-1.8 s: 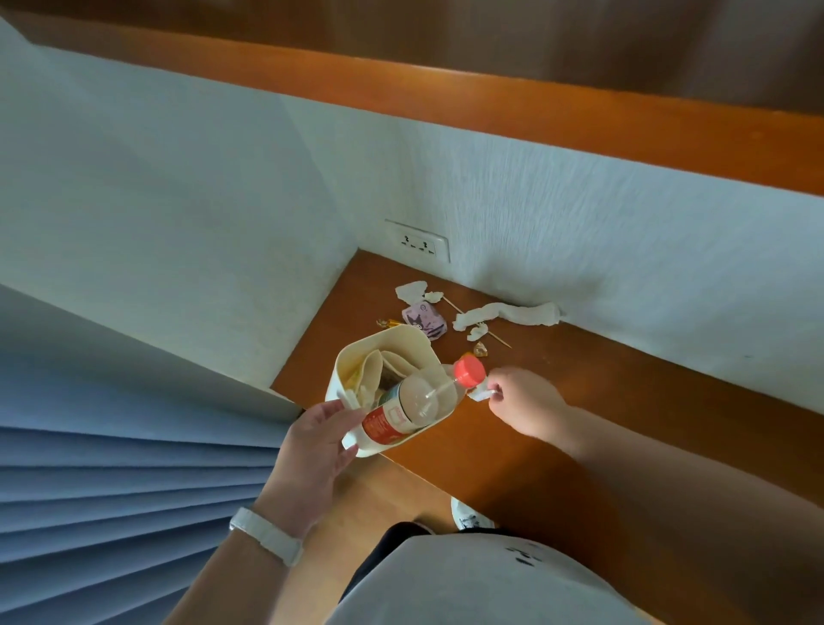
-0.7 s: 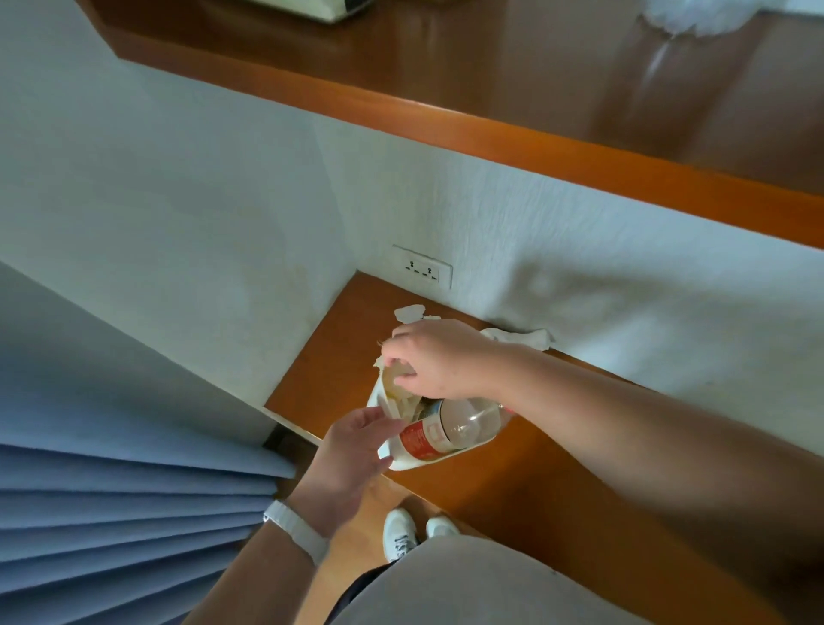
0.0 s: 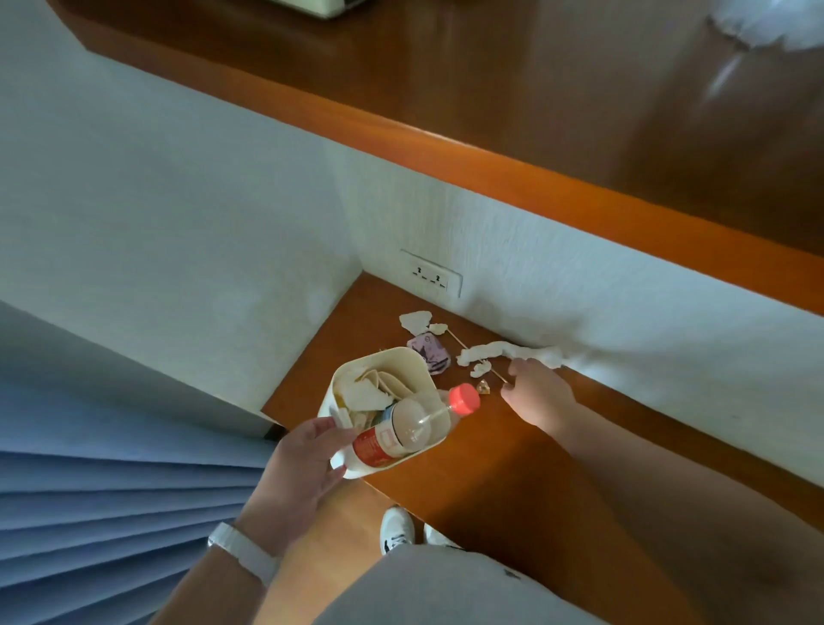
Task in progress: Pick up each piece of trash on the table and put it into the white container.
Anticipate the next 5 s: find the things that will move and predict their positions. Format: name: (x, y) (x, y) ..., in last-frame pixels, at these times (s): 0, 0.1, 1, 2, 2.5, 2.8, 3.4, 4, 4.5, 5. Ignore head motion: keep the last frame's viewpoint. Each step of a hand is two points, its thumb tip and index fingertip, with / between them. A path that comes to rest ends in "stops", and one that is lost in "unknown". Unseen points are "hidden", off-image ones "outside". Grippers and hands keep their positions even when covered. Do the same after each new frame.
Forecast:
white plastic container: (385, 410) (379, 408) (390, 410) (400, 419) (405, 401) (404, 400) (406, 399) (400, 391) (395, 403) (377, 404)
crumpled white tissue: (364, 394) (359, 393) (369, 395) (380, 392) (385, 391) (383, 390) (387, 388) (377, 377) hidden hidden
wooden toothpicks: (500, 376) (500, 376) (490, 361) hidden hidden hidden hidden hidden hidden hidden
long twisted white tissue: (510, 350) (510, 350) (510, 350) (510, 350) (510, 350) (510, 350) (512, 351) (455, 351) (365, 362) (356, 373)
left hand: (353, 428)/(355, 423) (347, 425)/(349, 420) (356, 429)/(355, 422) (374, 430)/(375, 422) (374, 419)/(370, 411) (372, 426)/(375, 418) (378, 417)/(376, 408) (368, 405)/(365, 398) (370, 405)/(368, 399) (349, 408)/(349, 402)
right hand: (507, 382)/(510, 375) (504, 381)/(509, 369) (516, 364)/(515, 363) (391, 383)/(385, 377) (493, 330)/(486, 333) (530, 381)/(528, 356) (530, 377)/(533, 378) (480, 359)/(499, 374) (388, 364)/(406, 363) (347, 367)/(362, 352)

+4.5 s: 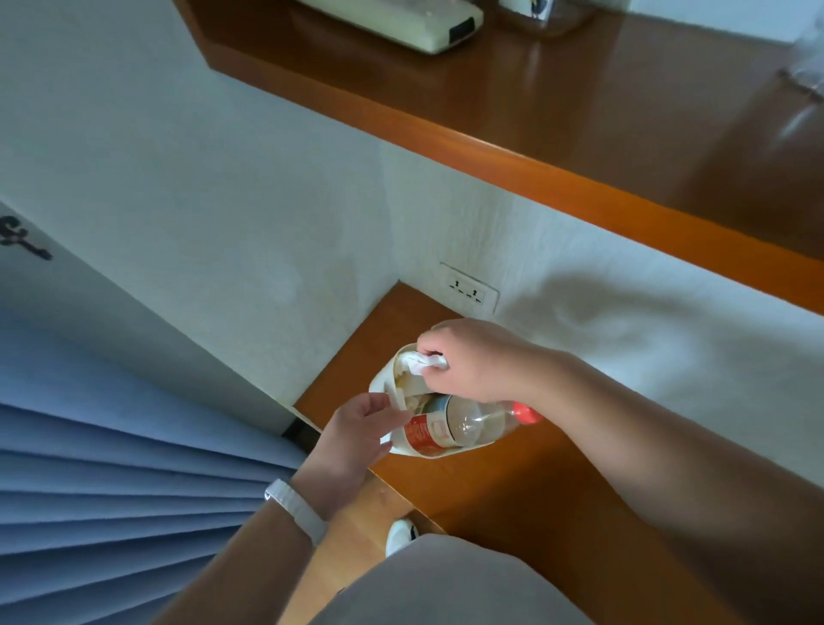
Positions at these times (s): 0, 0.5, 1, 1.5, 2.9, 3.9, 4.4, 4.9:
white plastic container: (433, 407) (415, 407) (387, 401) (387, 403) (403, 405) (415, 397) (397, 407) (385, 417)
long twisted white tissue: (424, 362) (406, 372) (398, 376) (404, 381) (391, 407) (431, 392) (420, 395) (412, 394)
amber candy wrapper: hidden hidden (482, 421) (484, 424) (411, 365) (399, 442) (383, 452) (376, 463)
left hand: (409, 407)/(407, 402) (388, 409)/(386, 403) (366, 428)/(355, 406) (357, 425)/(359, 417) (370, 417)/(378, 415) (377, 411)/(380, 407) (360, 420)/(367, 421) (353, 437)/(361, 432)
right hand: (432, 368)/(451, 369) (392, 368)/(405, 356) (488, 395)/(481, 380) (499, 423)/(495, 419) (415, 374)/(418, 365) (449, 369)/(441, 355) (518, 402)/(515, 382) (511, 406)/(507, 401)

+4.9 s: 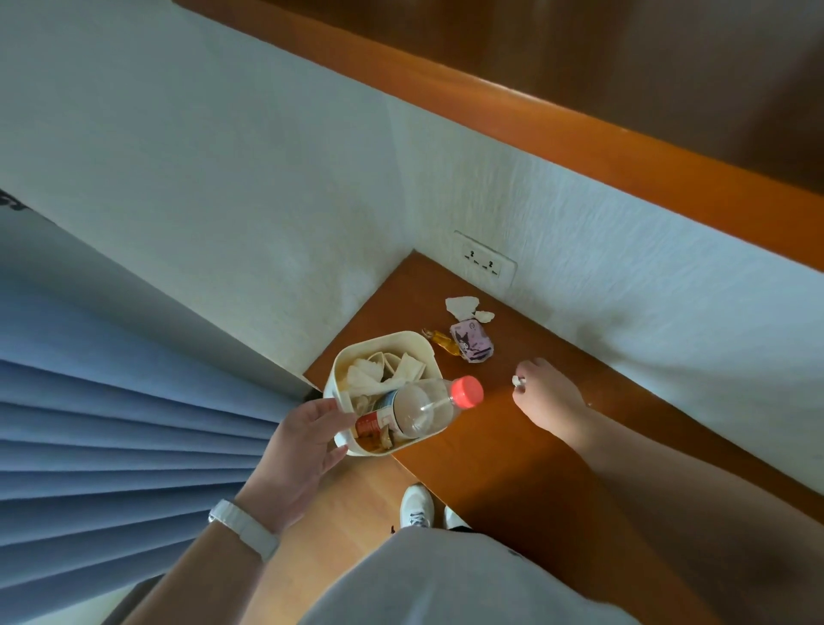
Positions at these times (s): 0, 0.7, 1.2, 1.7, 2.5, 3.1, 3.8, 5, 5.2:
white plastic container: (385, 392) (408, 399) (388, 393) (363, 393) (362, 386) (369, 388) (351, 381) (373, 386) (380, 388)
long twisted white tissue: (395, 375) (396, 372) (397, 371) (372, 376) (375, 369) hidden hidden hidden hidden
amber candy wrapper: (373, 438) (387, 438) (369, 435) (346, 438) (348, 432) (352, 434) (338, 429) (358, 432) (365, 433)
small white tissue wad: (518, 380) (362, 353) hidden hidden hidden hidden hidden hidden hidden
purple wrapper: (471, 340) (471, 340) (471, 340) (472, 341) (458, 308) (351, 368) (351, 353) (374, 356) (385, 358)
flat torn white tissue piece: (463, 307) (463, 307) (463, 307) (463, 307) (463, 307) (463, 307) (463, 307) (440, 300) (387, 337)
left hand: (351, 410)/(360, 406) (366, 406)/(376, 403) (344, 410)/(356, 408) (325, 416)/(338, 414) (327, 410)/(339, 406) (327, 404)/(340, 401) (311, 409)/(322, 406) (336, 408)/(348, 407) (344, 406)/(352, 403)
right hand: (525, 385)/(521, 379) (373, 359)/(371, 349) (366, 327)/(362, 308) (475, 361)/(477, 326) (460, 322)/(459, 328) (373, 362)/(375, 357) (477, 330)/(480, 307) (451, 309)/(451, 308) (405, 336)/(405, 337)

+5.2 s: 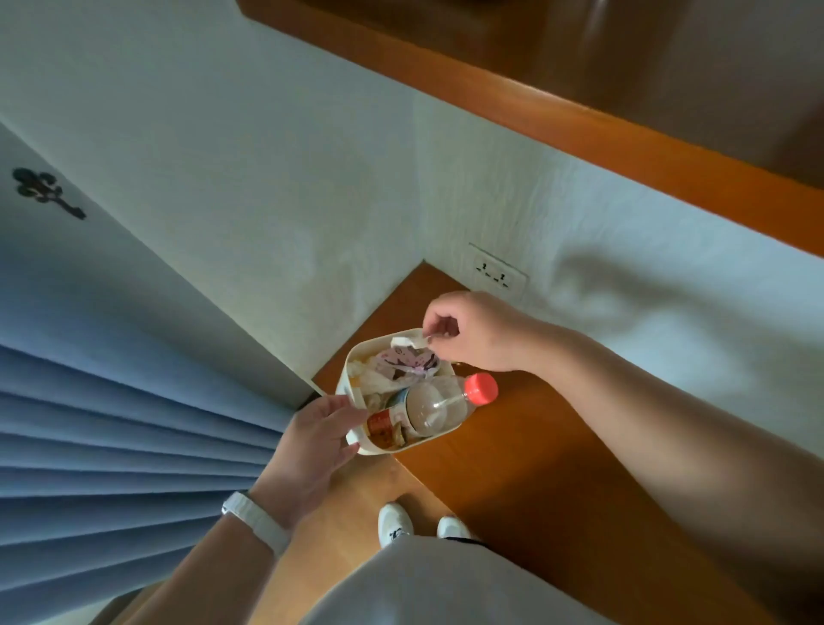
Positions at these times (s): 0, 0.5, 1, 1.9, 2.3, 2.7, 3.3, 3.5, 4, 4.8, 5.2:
white plastic container: (399, 392) (392, 407) (361, 408) (345, 397) (367, 389) (390, 384) (390, 398) (393, 398) (350, 375) (343, 386) (372, 386)
amber candy wrapper: (385, 436) (379, 442) (351, 456) (338, 447) (357, 435) (379, 429) (379, 438) (382, 436) (342, 417) (335, 427) (362, 421)
purple wrapper: (407, 362) (386, 371) (365, 379) (347, 367) (369, 360) (398, 357) (377, 349) (371, 347) (356, 341) (347, 353) (365, 350)
flat torn white tissue piece: (409, 341) (368, 398) (345, 426) (329, 418) (352, 408) (375, 400) (373, 411) (376, 408) (335, 395) (328, 406) (355, 397)
amber candy wrapper: (444, 339) (444, 339) (444, 339) (443, 340) (437, 319) (407, 337) (363, 365) (366, 367) (332, 354) (324, 364) (346, 357)
tiny white paper scrap: (430, 362) (430, 362) (430, 362) (430, 362) (430, 362) hidden hidden hidden hidden (430, 337) (363, 331)
left hand: (364, 408)/(371, 406) (358, 418)/(363, 416) (325, 433)/(333, 432) (312, 430)/(318, 428) (334, 412)/(339, 410) (357, 401)/(361, 399) (356, 411)/(361, 409) (360, 410)/(364, 408) (316, 399)/(326, 397) (309, 410)/(318, 409) (338, 399)/(345, 396)
right hand: (429, 341)/(429, 342) (374, 383)/(363, 373) (448, 341)/(452, 336) (451, 357)/(455, 354) (448, 334)/(449, 330) (428, 345)/(414, 329) (374, 359)/(372, 350) (373, 363)/(377, 352) (440, 338)/(443, 338) (424, 341)/(423, 340) (361, 337)/(354, 336)

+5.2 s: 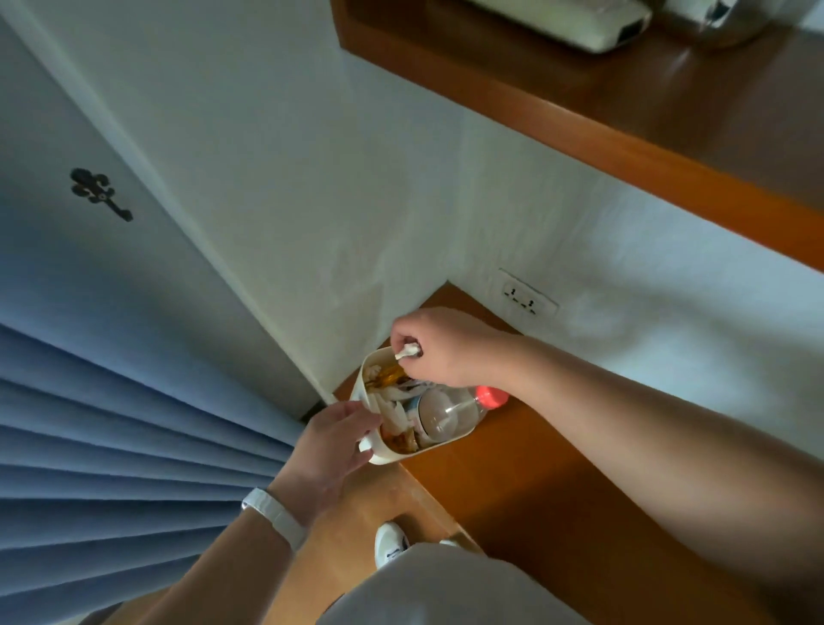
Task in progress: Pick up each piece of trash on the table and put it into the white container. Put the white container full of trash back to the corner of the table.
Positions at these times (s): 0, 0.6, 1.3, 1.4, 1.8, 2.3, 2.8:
white plastic container: (412, 406) (426, 398) (434, 331) (435, 323) (443, 304) (453, 280) (455, 281)
purple wrapper: (407, 369) (437, 366) (436, 302) (438, 294) (444, 277) (454, 253) (455, 253)
amber candy wrapper: (389, 375) (409, 376) (415, 316) (419, 307) (426, 288) (438, 264) (439, 265)
tiny white paper scrap: (408, 350) (405, 371) (410, 318) (413, 310) (420, 293) (432, 270) (433, 270)
left hand: (377, 418)/(383, 415) (391, 411)/(394, 408) (415, 357)/(421, 349) (417, 348)/(421, 342) (428, 330)/(431, 325) (444, 303)/(442, 309) (436, 307)/(425, 307)
right hand: (406, 357)/(398, 355) (471, 335)/(470, 325) (448, 370)/(473, 335) (448, 360)/(473, 328) (455, 333)/(479, 306) (463, 308)/(489, 287) (476, 315)/(493, 292)

